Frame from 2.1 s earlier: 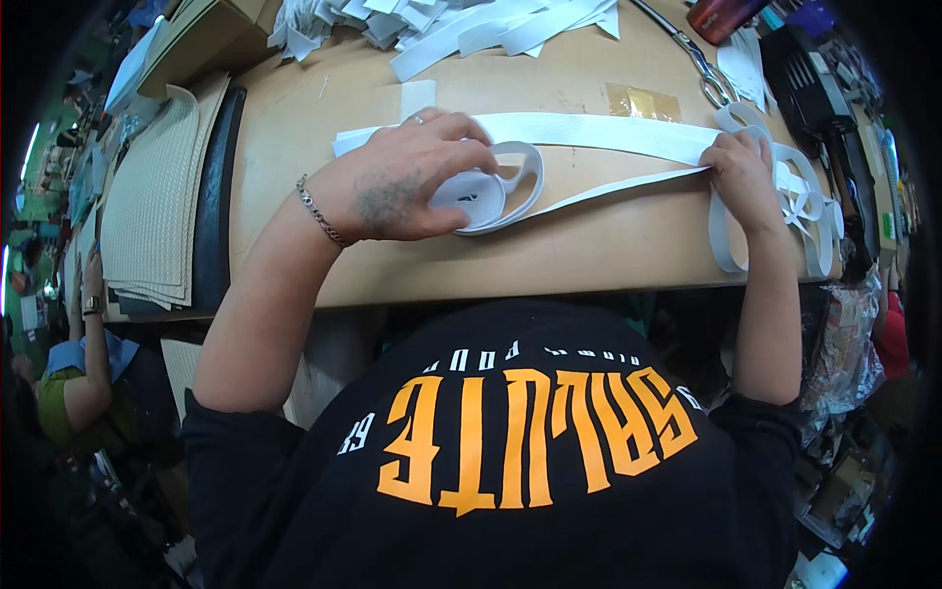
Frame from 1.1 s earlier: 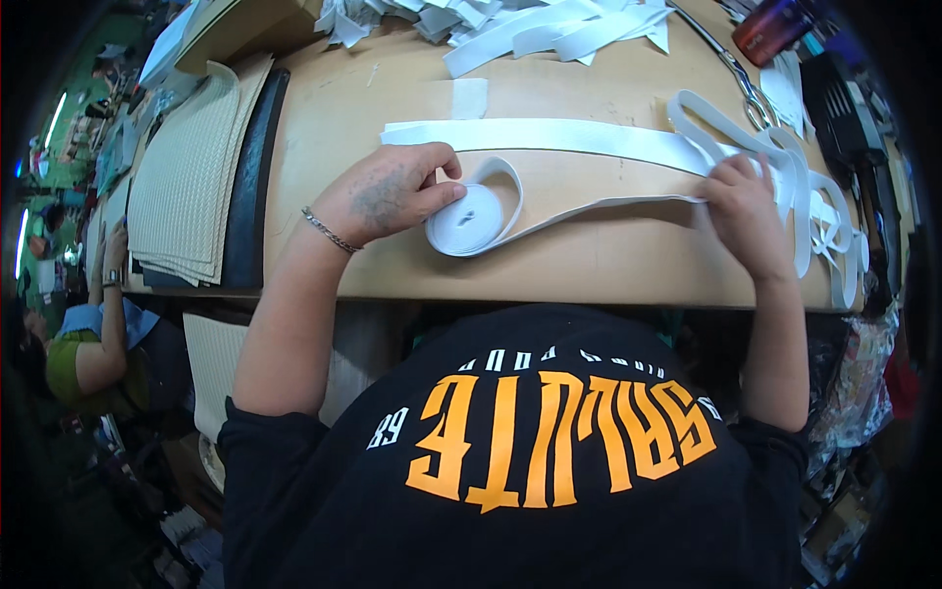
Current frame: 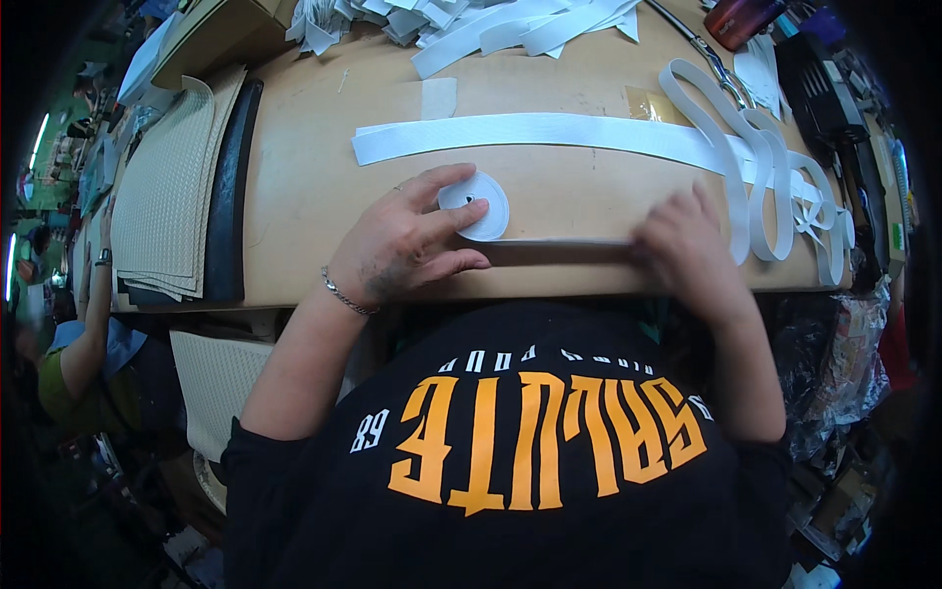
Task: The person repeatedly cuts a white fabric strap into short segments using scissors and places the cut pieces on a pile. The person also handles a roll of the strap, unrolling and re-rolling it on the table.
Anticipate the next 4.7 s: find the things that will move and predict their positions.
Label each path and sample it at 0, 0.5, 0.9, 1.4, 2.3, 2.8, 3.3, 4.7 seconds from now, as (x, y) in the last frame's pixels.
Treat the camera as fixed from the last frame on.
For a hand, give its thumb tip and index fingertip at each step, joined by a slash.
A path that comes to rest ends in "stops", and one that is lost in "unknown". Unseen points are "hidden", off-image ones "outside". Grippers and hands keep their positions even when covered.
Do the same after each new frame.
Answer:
large roll of white fabric strap: (474, 206) (515, 237) (509, 232) (597, 252) (655, 243) (658, 237) (656, 239) (657, 245)
left hand: (469, 263)/(484, 215) (497, 277)/(526, 236) (474, 174)/(515, 151) (543, 220)/(527, 213) (582, 237)/(572, 226) (573, 236)/(568, 228) (561, 235)/(556, 226) unknown
right hand: (643, 246)/(642, 242) (547, 140)/(524, 106) (544, 258)/(485, 233) (596, 274)/(610, 225) (649, 267)/(653, 211) (635, 265)/(651, 192) (639, 282)/(656, 224) (645, 285)/(639, 232)

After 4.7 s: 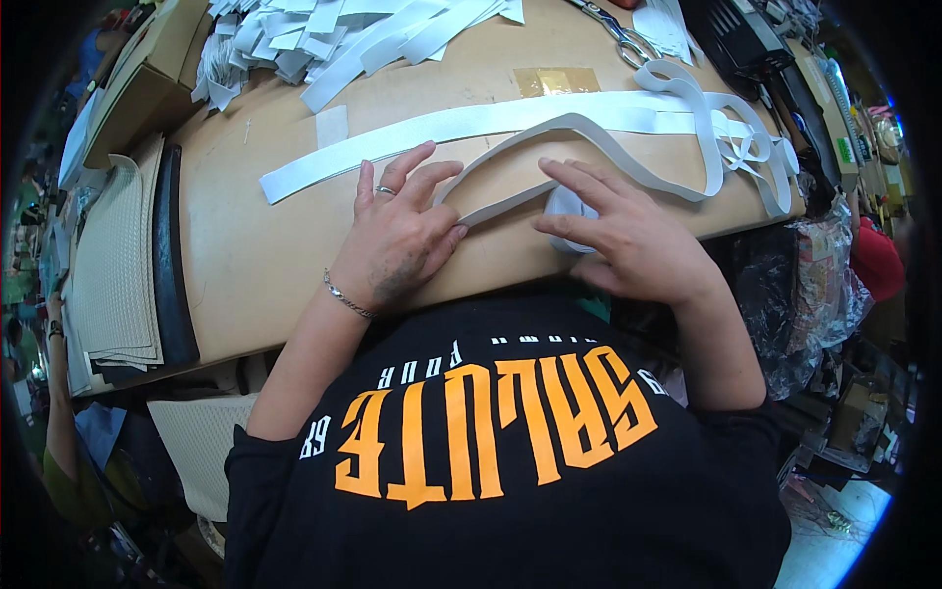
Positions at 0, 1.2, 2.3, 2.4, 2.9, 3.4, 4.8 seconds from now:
right hand: (571, 263)/(550, 211) (578, 260)/(557, 191) (577, 245)/(562, 188) (578, 246)/(565, 190) (568, 253)/(554, 177) (558, 243)/(550, 185) (560, 222)/(567, 162)

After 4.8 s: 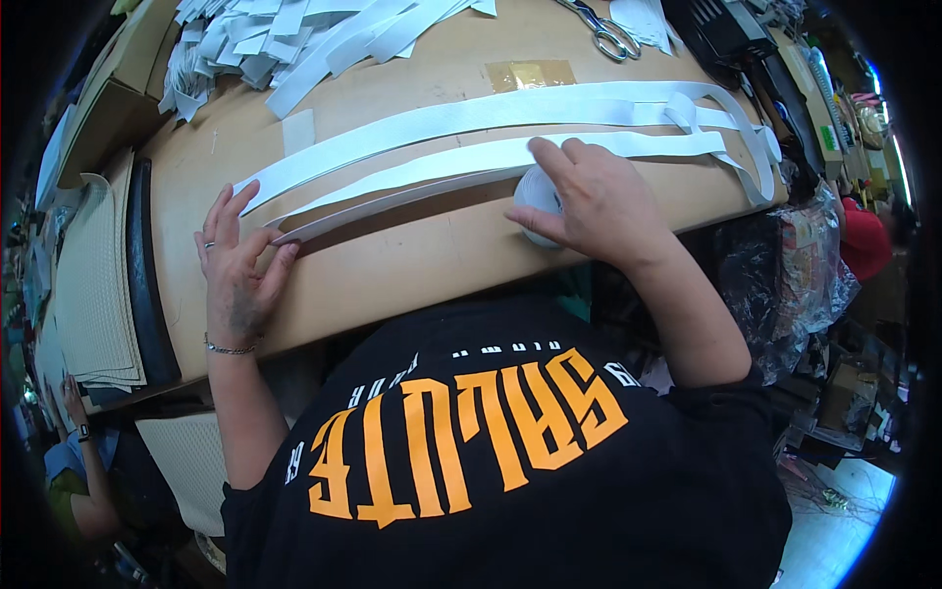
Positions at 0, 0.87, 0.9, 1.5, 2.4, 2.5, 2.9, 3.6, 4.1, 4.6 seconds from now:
large roll of white fabric strap: (545, 203) (560, 201) (564, 203) (564, 212) (555, 205) (555, 205) (561, 200) (560, 203) (593, 197) (612, 200)
left hand: (288, 247)/(276, 243) (286, 247)/(272, 244) (285, 247)/(272, 244) (279, 248)/(263, 249) (274, 249)/(259, 247) (273, 250)/(259, 248) (272, 252)/(258, 249) (275, 252)/(260, 247) (264, 252)/(250, 249) (262, 254)/(248, 251)
right hand: (535, 220)/(540, 157) (563, 234)/(554, 159) (563, 233)/(558, 159) (559, 249)/(555, 165) (582, 239)/(535, 198) (581, 236)/(537, 198) (552, 245)/(548, 158) (576, 247)/(547, 178) (564, 241)/(545, 163) (652, 214)/(594, 191)

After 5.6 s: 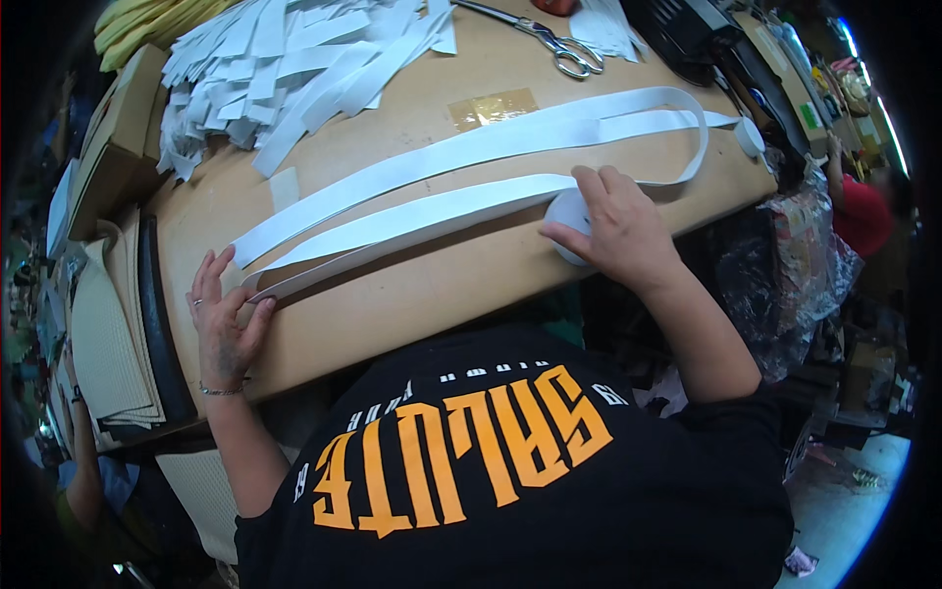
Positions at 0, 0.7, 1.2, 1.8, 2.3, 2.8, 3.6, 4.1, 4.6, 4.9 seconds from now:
large roll of white fabric strap: (575, 224) (575, 221) (571, 234) (566, 231) (569, 234) (567, 235) (560, 224) (580, 211) (573, 204) (573, 204)
left hand: (266, 302)/(254, 299) (277, 304)/(263, 297) (269, 301)/(257, 294) (264, 303)/(253, 298) (267, 302)/(255, 300) (262, 302)/(243, 298) (257, 303)/(232, 293) stops
right hand: (556, 238)/(576, 186) (610, 238)/(574, 196) (563, 270)/(584, 194) (577, 264)/(567, 203) (582, 267)/(576, 195) (573, 267)/(581, 204) (603, 240)/(536, 225) (583, 244)/(574, 175) (583, 247)/(581, 185) (605, 236)/(550, 205)

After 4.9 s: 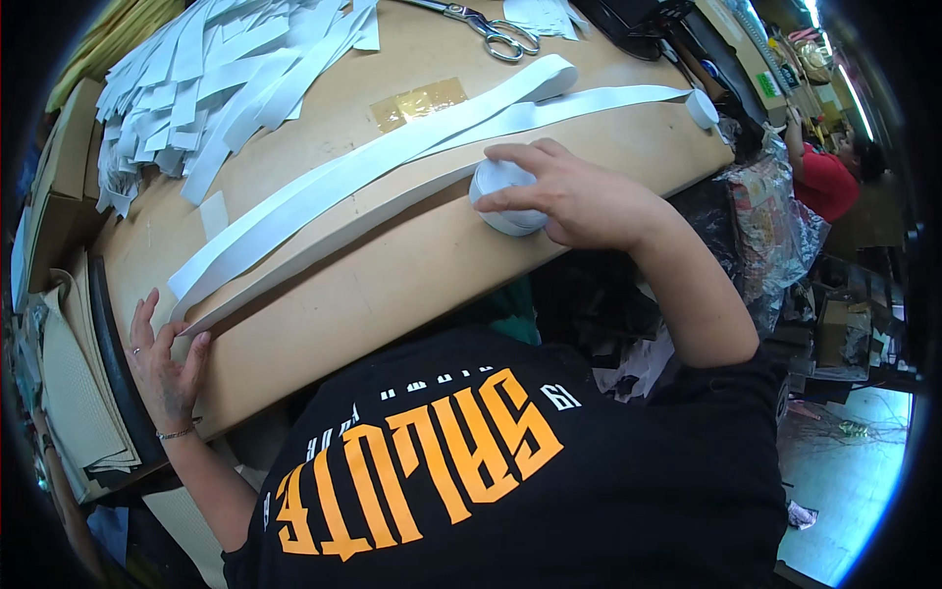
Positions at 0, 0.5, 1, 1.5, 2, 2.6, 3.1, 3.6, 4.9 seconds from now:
large roll of white fabric strap: (509, 196) (518, 201) (517, 210) (524, 209) (531, 202) (533, 190) (551, 180) (556, 187) (650, 148)
left hand: (199, 337)/(180, 333) (206, 335)/(187, 329) (211, 336)/(190, 329) (213, 334)/(192, 327) (216, 333)/(193, 324) (218, 330)/(195, 321) (231, 325)/(206, 312) (230, 324)/(206, 311) (180, 264)/(180, 238)
right hand: (547, 226)/(484, 200) (545, 231)/(502, 180) (528, 238)/(482, 175) (535, 249)/(501, 185) (525, 238)/(512, 153) (569, 219)/(513, 174) (530, 192)/(578, 147) (543, 197)/(563, 138) (651, 164)/(654, 113)

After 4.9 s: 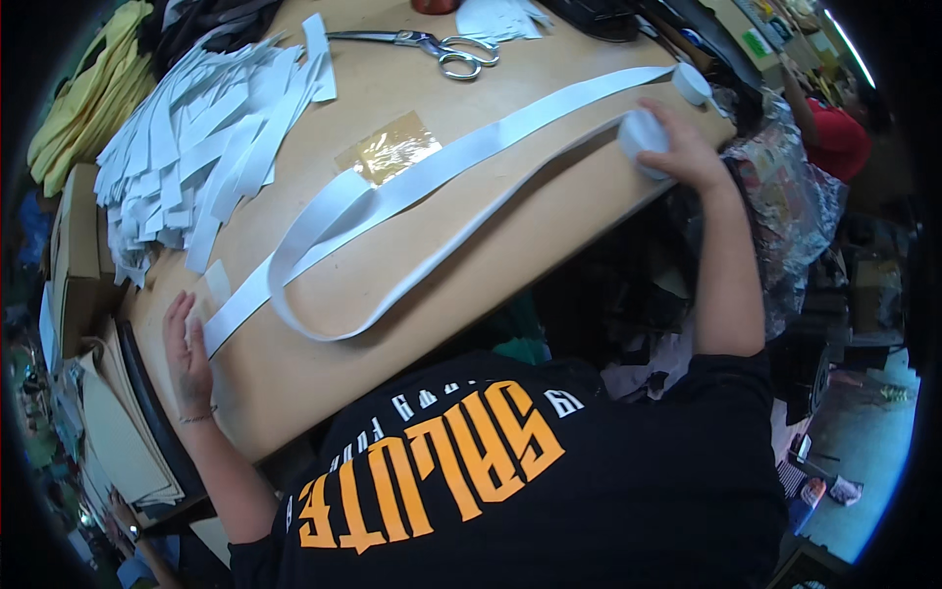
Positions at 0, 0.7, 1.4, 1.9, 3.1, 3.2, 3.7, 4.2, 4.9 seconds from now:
large roll of white fabric strap: (645, 141) (708, 125) (710, 135) (713, 136) (711, 130) (729, 134) (726, 129) (704, 134) (694, 109)
left hand: (200, 319)/(196, 296) (208, 328)/(204, 312) (209, 322)/(207, 306) (211, 322)/(208, 306) (214, 323)/(209, 308) (220, 312)/(212, 296) (217, 331)/(196, 308) (217, 344)/(204, 341) (205, 333)/(198, 331)
right hand: (647, 158)/(644, 102) (703, 131)/(712, 99) (698, 135)/(713, 110) (707, 127)/(722, 108) (716, 140)/(717, 101) (728, 143)/(729, 106) (724, 137)/(732, 106) (676, 123)/(701, 88) (667, 94)/(681, 65)

